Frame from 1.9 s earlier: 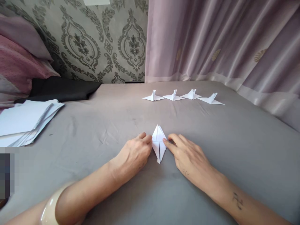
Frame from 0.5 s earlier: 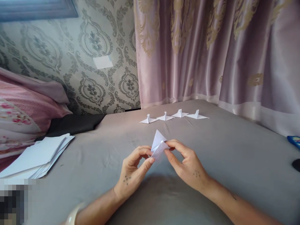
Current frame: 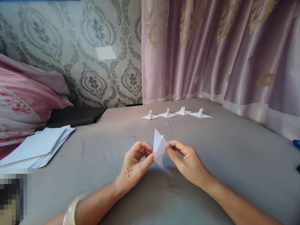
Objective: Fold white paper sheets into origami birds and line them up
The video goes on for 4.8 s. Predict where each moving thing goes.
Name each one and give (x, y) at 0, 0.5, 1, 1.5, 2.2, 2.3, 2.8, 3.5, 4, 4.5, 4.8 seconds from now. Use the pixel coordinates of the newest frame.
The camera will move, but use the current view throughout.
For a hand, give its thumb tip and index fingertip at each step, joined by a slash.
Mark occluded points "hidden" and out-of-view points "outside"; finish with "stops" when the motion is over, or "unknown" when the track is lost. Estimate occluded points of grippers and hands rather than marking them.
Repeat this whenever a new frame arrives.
white folded paper bird: (159, 148) (160, 157) (162, 157) (163, 153) (163, 158) (163, 159) (165, 160) (162, 158) (162, 159) (164, 159) (164, 160)
left hand: (156, 154)/(152, 152) (161, 158)/(154, 159) (159, 158)/(161, 159) (160, 155)/(161, 155) (160, 158)/(159, 160) (160, 160)/(159, 161) (164, 160)/(163, 157) (164, 153)/(165, 158) (163, 152)/(167, 154) (166, 154)/(168, 155) (169, 156)/(169, 158)
right hand: (167, 148)/(162, 149) (165, 156)/(158, 158) (162, 156)/(163, 159) (164, 153)/(164, 156) (164, 154)/(165, 158) (164, 154)/(165, 158) (165, 155)/(167, 160) (165, 154)/(168, 155) (164, 156)/(163, 156) (166, 153)/(169, 159) (166, 151)/(169, 150)

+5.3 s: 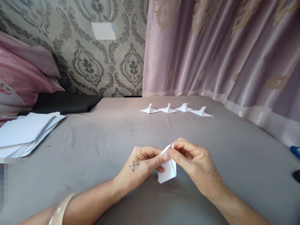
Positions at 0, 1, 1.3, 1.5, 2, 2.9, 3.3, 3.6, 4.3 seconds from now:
white folded paper bird: (167, 164) (163, 154) (162, 152) (163, 150) (159, 153) stops
left hand: (173, 158)/(174, 161) (164, 148)/(165, 155) (162, 146)/(162, 152) (160, 146)/(159, 153) (145, 147)/(151, 144) (155, 160)/(157, 154) (153, 150)/(154, 156) (154, 150)/(153, 156) (155, 146)/(150, 154)
right hand: (168, 150)/(168, 155) (166, 152)/(171, 164) (167, 145)/(166, 155) (168, 143)/(165, 151) (165, 149)/(166, 157) (167, 155)/(163, 156) (166, 148)/(166, 156) (166, 150)/(167, 154) (164, 148)/(165, 153)

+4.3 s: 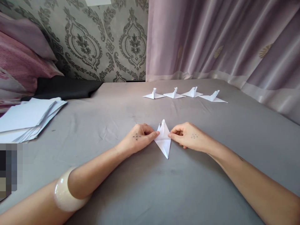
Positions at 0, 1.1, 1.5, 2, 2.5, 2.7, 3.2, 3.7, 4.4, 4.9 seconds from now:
white folded paper bird: (163, 139) (163, 139) (163, 139) (164, 139) (162, 139) (163, 139) (164, 139) (165, 128) (154, 124) (161, 130)
left hand: (159, 133)/(154, 141) (158, 136)/(150, 142) (157, 136)/(152, 142) (157, 139)/(162, 141) (151, 146)/(154, 148) (154, 144)/(154, 149) (160, 140)/(156, 138) (163, 129)/(160, 124) (152, 126)/(154, 127) (151, 129)/(154, 127)
right hand: (169, 135)/(170, 140) (168, 135)/(170, 139) (169, 135)/(170, 139) (173, 136)/(167, 137) (180, 145)/(166, 143) (182, 145)/(171, 148) (174, 137)/(171, 133) (168, 133)/(166, 133) (177, 130)/(177, 121) (177, 136)/(169, 132)

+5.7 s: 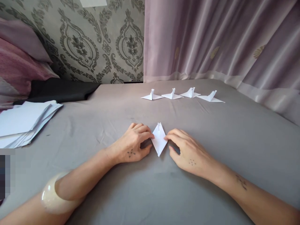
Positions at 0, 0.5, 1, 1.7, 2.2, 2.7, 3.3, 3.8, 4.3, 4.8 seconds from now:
white folded paper bird: (159, 139) (159, 136) (159, 133) (159, 133) (159, 133) (160, 132) (159, 131) (160, 132) (158, 141) (157, 136)
left hand: (149, 145)/(155, 140) (153, 142)/(154, 139) (153, 128)/(151, 140) (154, 135)/(152, 141) (153, 136)/(151, 140) (152, 138)/(157, 141) (152, 148)/(156, 147) (138, 133)/(150, 131) (142, 138)/(152, 134) (150, 138)/(151, 127)
right hand: (173, 146)/(164, 141) (169, 143)/(165, 144) (168, 138)/(167, 145) (167, 136)/(179, 144) (166, 136)/(173, 145) (169, 138)/(165, 140) (173, 148)/(162, 144) (178, 137)/(169, 132) (173, 147)/(158, 149) (176, 146)/(157, 141)

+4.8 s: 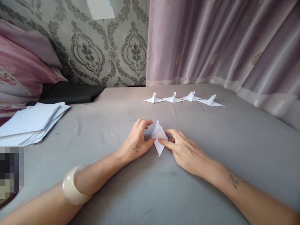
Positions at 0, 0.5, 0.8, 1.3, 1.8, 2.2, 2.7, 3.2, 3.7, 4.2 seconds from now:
white folded paper bird: (159, 137) (159, 136) (160, 139) (161, 140) (163, 139) stops
left hand: (152, 138)/(153, 128) (153, 139)/(156, 130) (155, 139)/(159, 133) (155, 138)/(160, 133) (147, 137)/(156, 128) (161, 140)/(162, 131) (165, 138)/(164, 135) (165, 136)/(164, 136) (165, 134)/(166, 135) (167, 134)/(167, 136)
right hand: (176, 147)/(158, 141) (176, 147)/(158, 141) (175, 148)/(159, 147) (168, 140)/(165, 144) (168, 141)/(168, 141) (175, 141)/(173, 134) (164, 133)/(167, 136) (163, 130)/(166, 136) (165, 131)/(167, 135) (166, 133)/(168, 136)

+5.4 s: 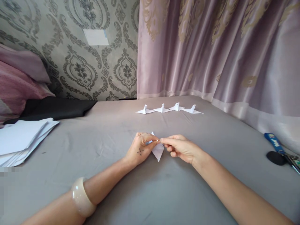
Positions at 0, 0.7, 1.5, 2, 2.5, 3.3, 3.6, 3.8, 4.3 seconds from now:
white folded paper bird: (157, 148) (151, 143) (156, 139) (155, 144) (153, 148) stops
left hand: (159, 142)/(161, 145) (151, 135)/(150, 137) (155, 146)/(154, 143) (150, 145)/(149, 135) (154, 142)/(154, 144) (154, 142)/(155, 146) (154, 143)/(155, 144) (155, 143)/(155, 145) (156, 143)/(158, 145)
right hand: (159, 141)/(167, 145) (158, 146)/(160, 150) (165, 146)/(159, 145) (160, 142)/(160, 147) (158, 143)/(157, 141) (155, 139)/(156, 146) (156, 141)/(156, 144) (157, 141)/(158, 145) (158, 144)/(161, 145)

